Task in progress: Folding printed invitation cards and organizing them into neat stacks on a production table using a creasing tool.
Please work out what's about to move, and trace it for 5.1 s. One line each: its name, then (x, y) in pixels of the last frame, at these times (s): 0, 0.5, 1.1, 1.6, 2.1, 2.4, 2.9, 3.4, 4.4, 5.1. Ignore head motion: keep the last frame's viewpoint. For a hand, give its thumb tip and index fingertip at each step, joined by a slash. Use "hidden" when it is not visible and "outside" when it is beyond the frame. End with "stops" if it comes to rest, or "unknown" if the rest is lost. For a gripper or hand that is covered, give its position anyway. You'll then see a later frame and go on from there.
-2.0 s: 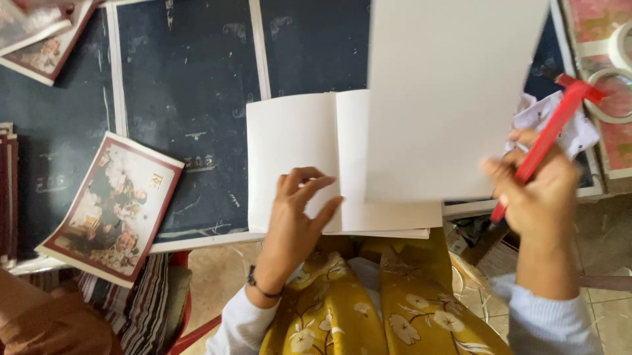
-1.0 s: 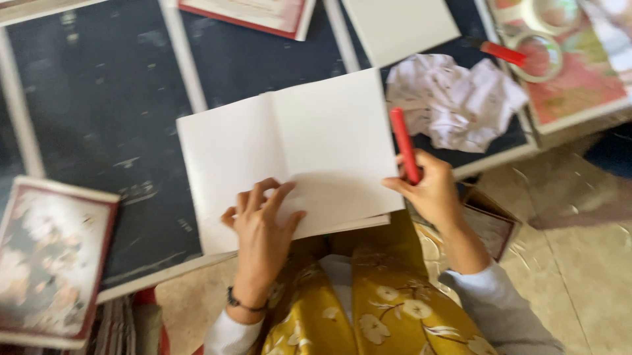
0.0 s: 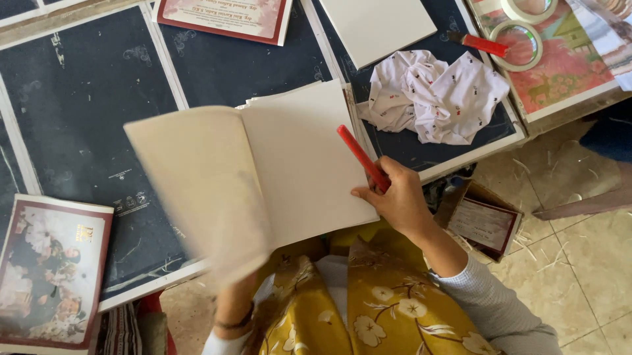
red creasing tool: (363, 160) (382, 159) (251, 103) (304, 87) (350, 124) (375, 109) (411, 183) (400, 193) (393, 94) outside
maroon-bordered invitation card: (252, 179) (312, 162) (314, 164) (316, 164) (316, 164) (316, 164) (316, 164) hidden hidden hidden
maroon-bordered invitation card: (225, 16) (225, 16) (225, 16) (225, 16) outside (240, 0) (310, 146) (306, 149) (280, 169) (281, 168)
white insert board: (377, 24) (377, 24) (377, 24) (377, 24) (377, 24) (377, 24) (377, 24) (377, 24) (377, 24) outside
left hand: (249, 245)/(239, 239) (360, 238)/(357, 205) (348, 242)/(368, 224) (348, 241)/(357, 225) (248, 27)/(253, 19) (253, 45)/(255, 35) (337, 201)/(342, 194) (362, 198)/(346, 202) (194, 247)/(198, 254) (183, 241)/(176, 234)
right hand: (350, 192)/(378, 187) (387, 180)/(389, 161) (279, 110)/(254, 93) (329, 100)/(309, 78) (373, 137)/(355, 122) (384, 127)/(377, 122) (388, 191)/(375, 183) (360, 202)/(356, 191) (388, 126)/(401, 123) outside

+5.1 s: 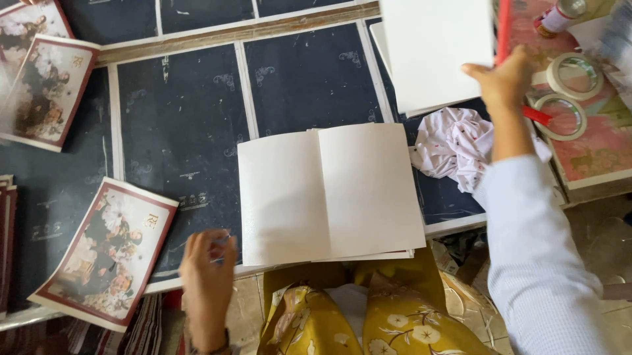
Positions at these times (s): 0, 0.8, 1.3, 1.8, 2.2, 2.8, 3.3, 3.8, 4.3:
red creasing tool: (504, 35) (446, 207) (433, 188) (426, 191) (416, 193) (376, 202) (304, 157) (353, 166) (439, 175)
maroon-bordered invitation card: (328, 194) (322, 192) (324, 193) (327, 193) (361, 192) (360, 195) (354, 198) (372, 206) (372, 206)
maroon-bordered invitation card: hidden (128, 121) (128, 121) (128, 121) (128, 121) (128, 121) (128, 121) (128, 121) (156, 66)
white insert board: (437, 47) (374, 182) (370, 188) (367, 189) (387, 175) hidden hidden hidden hidden
left hand: (232, 244)/(227, 237) (329, 238)/(328, 222) (330, 239)/(326, 218) (296, 291)/(301, 272) (349, 236)/(349, 214) (390, 286)/(400, 257) (374, 279)/(399, 258) (248, 149)/(246, 135) (162, 131)/(162, 109)
right hand: (465, 65)/(503, 58) (417, 219)/(430, 197) (409, 219)/(425, 206) (407, 220)/(421, 210) (407, 214)/(410, 221) (418, 218)/(386, 199) (320, 166)/(312, 156) (381, 179)/(357, 165) (444, 190)/(430, 187)

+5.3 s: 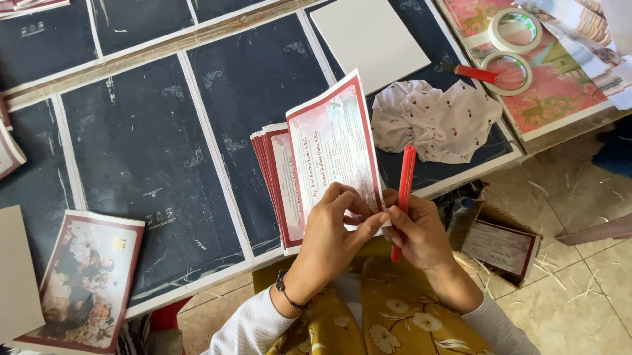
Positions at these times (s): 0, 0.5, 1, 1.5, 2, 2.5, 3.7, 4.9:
red creasing tool: (403, 202) (401, 198) (390, 173) (412, 40) (422, 7) (425, 171) (386, 168) (262, 129)
maroon-bordered invitation card: (334, 153) (330, 151) (288, 178) (292, 190) (292, 190) (290, 186) (287, 187) (313, 183)
white insert board: (369, 41) (369, 41) (369, 41) (369, 41) (359, 21) (286, 160) (320, 168) hidden
left hand: (387, 216)/(367, 217) (377, 222)/(366, 218) (203, 247)/(204, 246) (199, 269)/(200, 272) (201, 243)/(199, 239) (300, 228)/(293, 209) (292, 281)/(304, 269) (356, 262)/(372, 238)
right hand: (388, 206)/(382, 205) (378, 210)/(375, 204) (391, 202)/(397, 186) (396, 68)/(424, 60) (403, 44)/(441, 22) (392, 190)/(402, 164) (373, 201)/(387, 189) (289, 136)/(267, 123)

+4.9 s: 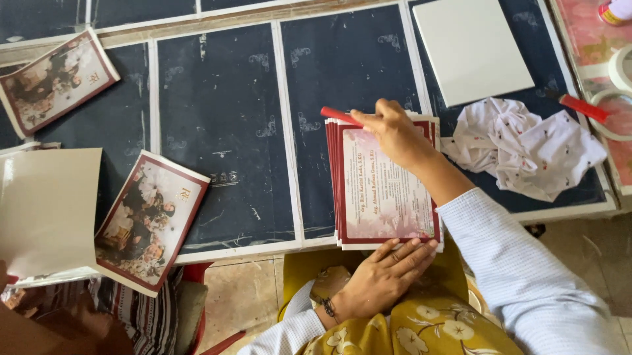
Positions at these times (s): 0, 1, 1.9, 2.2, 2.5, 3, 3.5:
red creasing tool: (346, 117) (568, 193) (491, 188) (447, 210) (435, 207) (444, 204) (507, 206)
maroon-bordered invitation card: (57, 81) (62, 81) (280, 133) (275, 157) (273, 152) (282, 141) (443, 186)
left hand: (410, 273)/(434, 254) (129, 106)/(114, 95) (312, 220)/(306, 184) (296, 224)/(289, 194) (283, 190)/(296, 162) (292, 192)/(301, 161) (366, 236)/(383, 221)
right hand: (369, 130)/(353, 112) (577, 212)/(565, 235) (480, 214)/(476, 192) (438, 217)/(422, 203) (423, 215)/(411, 200) (437, 210)/(418, 200) (469, 217)/(476, 213)

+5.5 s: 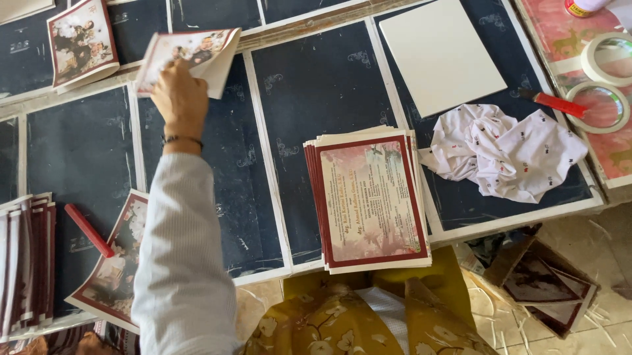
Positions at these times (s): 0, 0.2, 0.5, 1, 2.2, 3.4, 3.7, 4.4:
red creasing tool: hidden (625, 285) (340, 277) (367, 270) (492, 33) (461, 216) (446, 195) (430, 197)
maroon-bordered invitation card: (188, 61) (259, 121) (323, 195) (309, 206) (332, 208) (326, 205) (323, 201) (315, 205)
white insert board: (442, 56) (442, 56) (442, 56) (442, 56) (432, 59) (374, 191) (371, 196) (367, 197)
left hand: (193, 79)/(187, 69) (258, 145)/(251, 114) (304, 273)/(317, 256) (305, 257)/(266, 231) (237, 246)/(239, 237) (336, 254)/(334, 233) (336, 253)/(333, 237) (304, 264)/(306, 270)

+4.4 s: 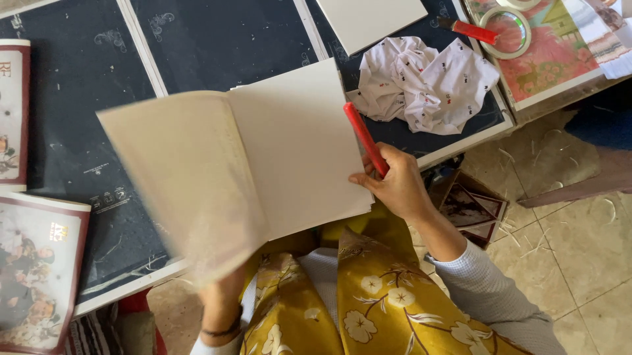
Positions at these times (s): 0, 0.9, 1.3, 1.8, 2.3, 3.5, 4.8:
red creasing tool: (366, 140) (253, 92) (300, 116) (355, 121) (387, 171) (398, 189) outside
maroon-bordered invitation card: (247, 168) (308, 155) (307, 155) (307, 155) (307, 155) hidden hidden
maroon-bordered invitation card: (12, 114) (12, 114) (12, 114) outside (312, 135) (317, 143) (265, 162)
left hand: (245, 234)/(247, 240) (343, 244)/(357, 219) (144, 162)/(139, 149) outside (255, 186)/(236, 143) (367, 216)/(365, 206) (144, 269)/(148, 270)
right hand: (348, 179)/(367, 169) (282, 97)/(253, 85) (322, 146)/(295, 137) (369, 143)/(362, 128) (369, 179)/(367, 174) (382, 197)/(377, 184) (384, 33)/(409, 32)

